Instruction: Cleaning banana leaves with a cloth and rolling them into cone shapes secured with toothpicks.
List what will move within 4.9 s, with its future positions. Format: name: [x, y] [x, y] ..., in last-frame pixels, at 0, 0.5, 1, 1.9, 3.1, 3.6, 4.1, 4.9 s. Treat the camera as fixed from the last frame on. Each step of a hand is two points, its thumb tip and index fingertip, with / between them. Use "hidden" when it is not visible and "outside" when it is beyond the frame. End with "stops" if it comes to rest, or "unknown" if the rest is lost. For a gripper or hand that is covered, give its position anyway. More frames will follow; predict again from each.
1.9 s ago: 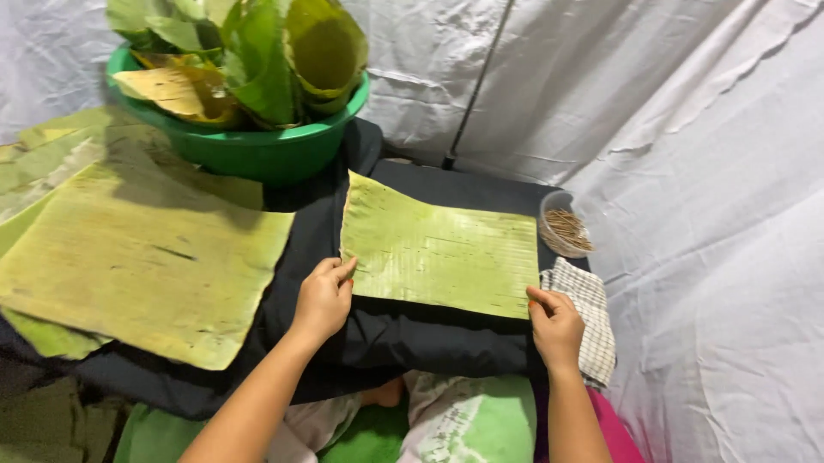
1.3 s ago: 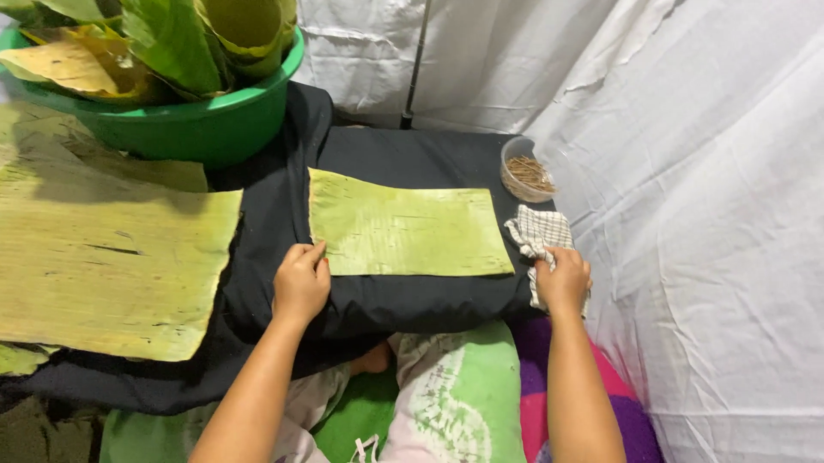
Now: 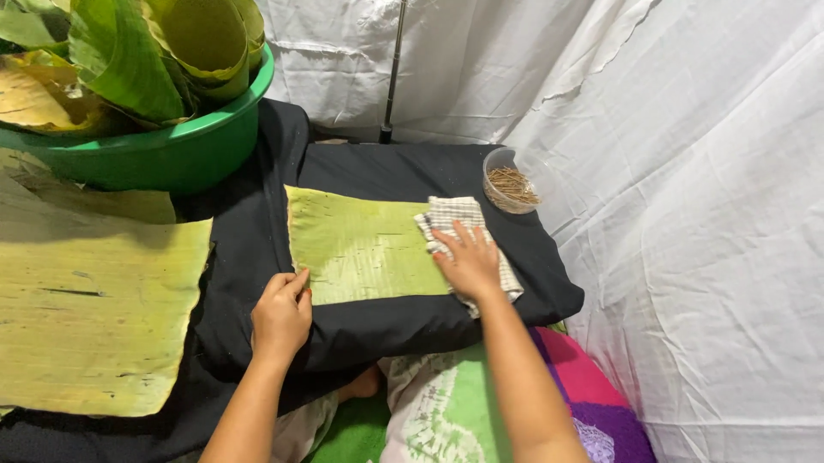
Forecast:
white checkered cloth: [466, 251] [382, 272] [436, 227] [407, 231] [449, 250] [448, 225] [440, 233] [372, 254]
right hand: [435, 255]/[432, 233] [350, 273]/[356, 247] [410, 223]/[412, 203] [372, 236]/[373, 213] [414, 261]/[415, 237] [439, 228]/[430, 214] [417, 233]/[419, 217] [434, 248]/[438, 231]

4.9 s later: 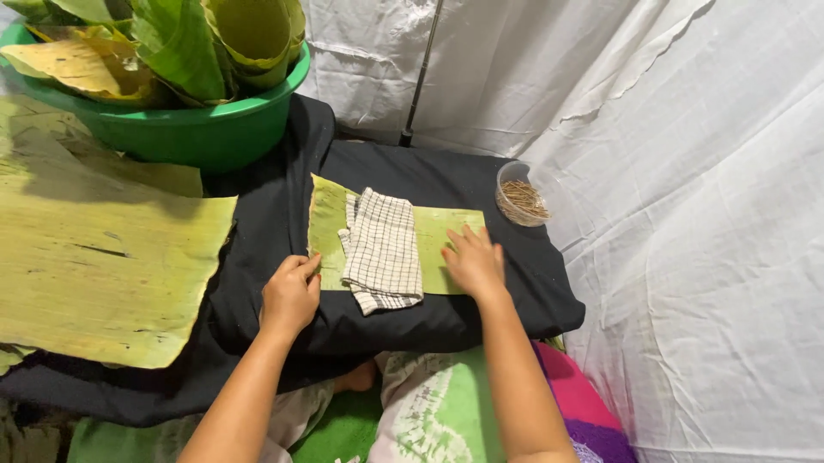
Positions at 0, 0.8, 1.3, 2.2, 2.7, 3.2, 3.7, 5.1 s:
white checkered cloth: [382, 250] [364, 237] [304, 229] [300, 205] [400, 259] [336, 244] [389, 239] [381, 249]
left hand: [315, 277]/[319, 259] [412, 263]/[401, 238] [340, 237]/[329, 217] [330, 218]/[326, 202] [437, 280]/[435, 257] [381, 260]/[364, 236] [415, 240]/[410, 219] [420, 271]/[407, 243]
right hand: [443, 250]/[448, 234] [476, 269]/[477, 249] stops

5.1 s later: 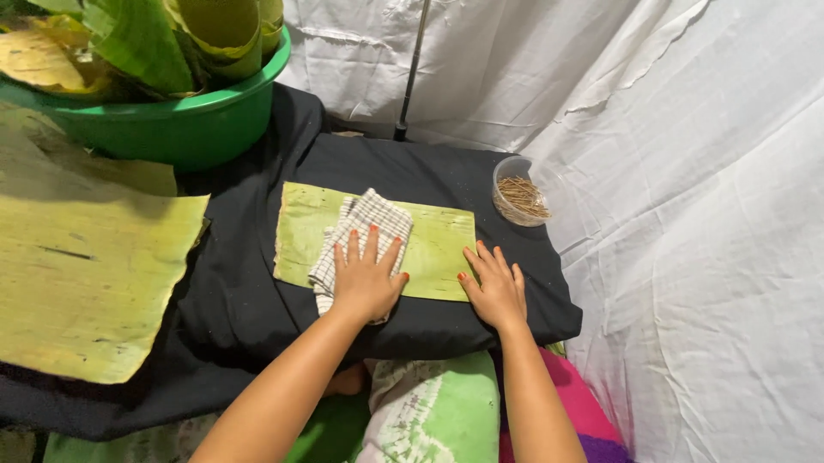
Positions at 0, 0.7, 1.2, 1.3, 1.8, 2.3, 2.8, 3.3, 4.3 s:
rectangular banana leaf piece: [379, 246] [384, 243] [394, 242] [390, 244] [395, 248] [393, 251] [396, 252] [408, 255] [388, 237]
white checkered cloth: [362, 252] [279, 241] [197, 193] [202, 217] stops
left hand: [407, 275]/[395, 244] [287, 228]/[295, 217] [238, 205]/[235, 185] [251, 240]/[240, 203] [296, 271]/[303, 270] [302, 275]/[310, 268] [296, 255]/[303, 245] [283, 206]/[291, 197] [302, 189]/[306, 190]
right hand: [461, 272]/[467, 251] [479, 273]/[475, 254] [487, 274]/[481, 257] [487, 275]/[479, 259] [503, 284]/[490, 259] [502, 304]/[491, 287] [514, 288]/[504, 282] [547, 232]/[539, 222] [483, 188]/[482, 193]

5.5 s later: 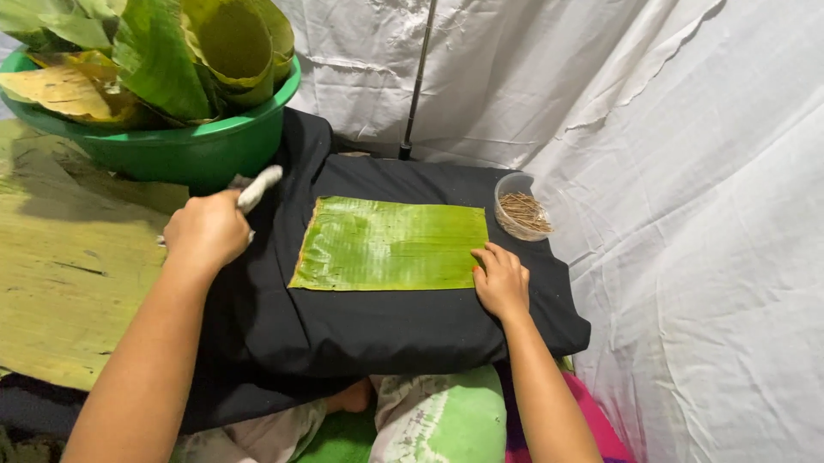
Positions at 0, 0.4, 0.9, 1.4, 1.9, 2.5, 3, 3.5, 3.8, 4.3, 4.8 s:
white checkered cloth: [234, 208] [379, 242] [377, 243] [309, 239] [399, 246] [325, 214] [388, 253] [335, 242] [315, 237] [391, 262] [341, 234]
left hand: [231, 214]/[243, 212] [420, 245]/[404, 229] [425, 272]/[420, 245] [346, 257]/[349, 230] [429, 257]/[427, 226] [355, 221]/[347, 202] [431, 262]/[421, 237] [383, 256]/[367, 233] [338, 243]/[328, 231] [439, 279]/[433, 252] [393, 239]/[380, 217]

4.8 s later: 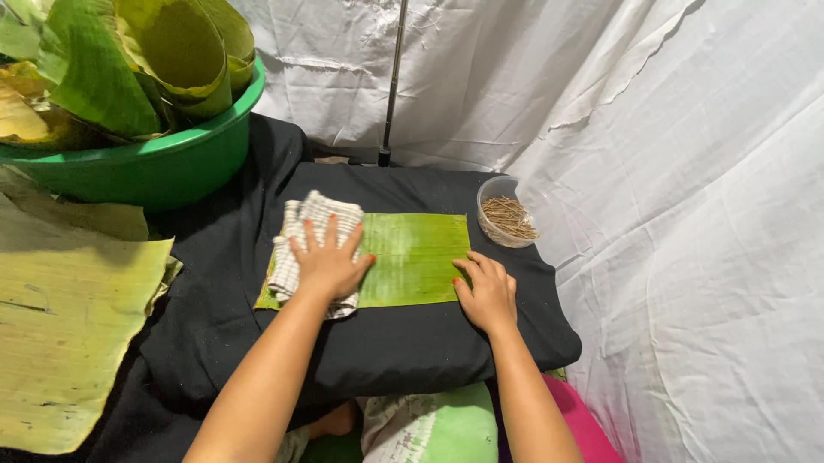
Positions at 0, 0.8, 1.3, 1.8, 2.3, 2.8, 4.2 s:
white checkered cloth: [318, 252] [368, 275] [308, 245] [302, 233] [379, 268] [384, 266] [432, 247]
left hand: [373, 255]/[359, 232] [416, 281]/[421, 258] [358, 244]/[355, 219] [300, 207]/[297, 185] [302, 276]/[304, 255] [292, 283]/[292, 259] [292, 285]/[292, 262]
right hand: [458, 279]/[456, 264] [458, 280]/[456, 265] [456, 280]/[454, 266] [456, 280]/[453, 266] [457, 279]/[454, 265] [341, 276]/[358, 248] [403, 253]/[409, 229]

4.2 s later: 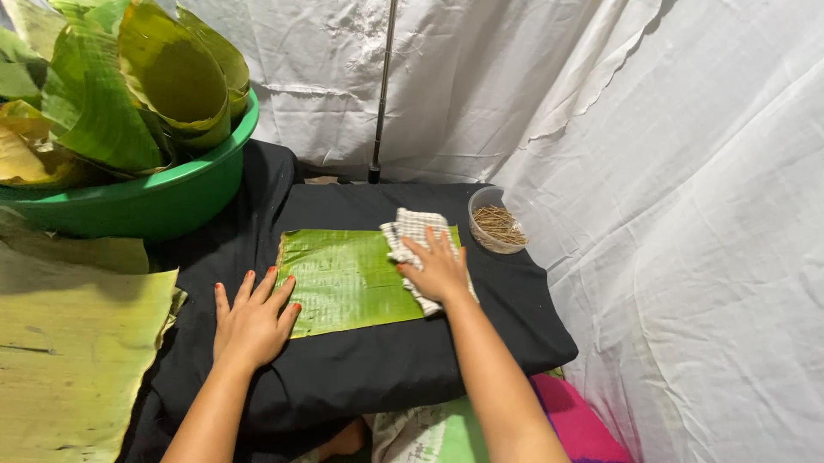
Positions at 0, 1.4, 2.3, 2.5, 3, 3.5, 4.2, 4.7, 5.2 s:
white checkered cloth: [427, 257] [461, 285] [435, 257] [445, 260] [351, 292] [437, 257] [404, 290] [502, 304] [525, 296]
left hand: [293, 305]/[291, 282] [293, 307]/[291, 283] [289, 307]/[287, 282] [288, 307]/[286, 283] [288, 308]/[290, 286] [290, 309]/[289, 283] [291, 311]/[292, 285] [290, 309]/[291, 288] [301, 338]/[299, 306]
right hand: [400, 265]/[404, 241] [461, 276]/[473, 263] [407, 264]/[412, 241] [435, 259]/[441, 249] [324, 312]/[321, 279] [408, 259]/[420, 239] [377, 314]/[374, 286] [505, 298]/[504, 291] [503, 315]/[517, 294]

